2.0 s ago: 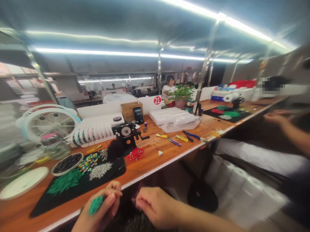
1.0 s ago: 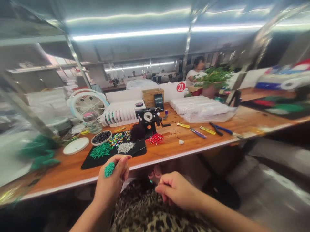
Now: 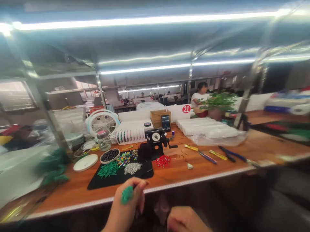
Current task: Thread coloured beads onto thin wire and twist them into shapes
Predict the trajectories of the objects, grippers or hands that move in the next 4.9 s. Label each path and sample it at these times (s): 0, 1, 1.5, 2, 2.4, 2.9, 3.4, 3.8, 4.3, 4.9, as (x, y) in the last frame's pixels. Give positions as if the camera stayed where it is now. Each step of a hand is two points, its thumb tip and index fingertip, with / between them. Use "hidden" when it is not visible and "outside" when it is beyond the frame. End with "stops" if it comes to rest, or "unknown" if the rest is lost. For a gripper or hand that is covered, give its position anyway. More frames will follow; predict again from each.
green bead cluster on a wire stem: (127, 194) (140, 204) (111, 190) (88, 179) stops
purple-handled snips: (207, 157) (207, 157) (207, 157) (207, 157) (207, 157) (207, 157) (206, 155) (207, 164) (159, 205) (209, 153)
left hand: (145, 180)/(146, 190) (156, 202)/(154, 213) unknown
right hand: (169, 221)/outside (162, 206)/(162, 213) unknown

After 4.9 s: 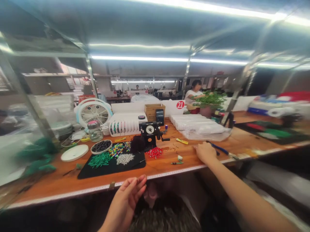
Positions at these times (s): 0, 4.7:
right hand: (195, 143)/(200, 149) (174, 152)/(176, 155)

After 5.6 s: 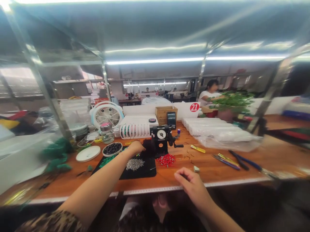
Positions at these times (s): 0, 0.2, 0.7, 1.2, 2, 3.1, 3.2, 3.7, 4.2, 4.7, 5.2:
thin copper wire: (169, 170) (167, 170) (163, 167) (158, 167) (157, 172) stops
left hand: (146, 148)/(143, 150) (145, 148)/(142, 150) (143, 148)/(142, 150) (159, 169)/(157, 175) (156, 175)/(158, 179) (156, 175)/(157, 182) (156, 175)/(157, 182) (156, 176)/(159, 181) (158, 175)/(158, 182) (157, 176)/(159, 181) (160, 176)/(157, 186)
right hand: (175, 173)/(177, 180) (173, 173)/(176, 180) (166, 169)/(169, 175) (158, 159)/(156, 162) (162, 174)/(163, 182) (159, 180)/(160, 189) (159, 180)/(160, 189) (159, 180)/(161, 189) (160, 181)/(161, 190) stops

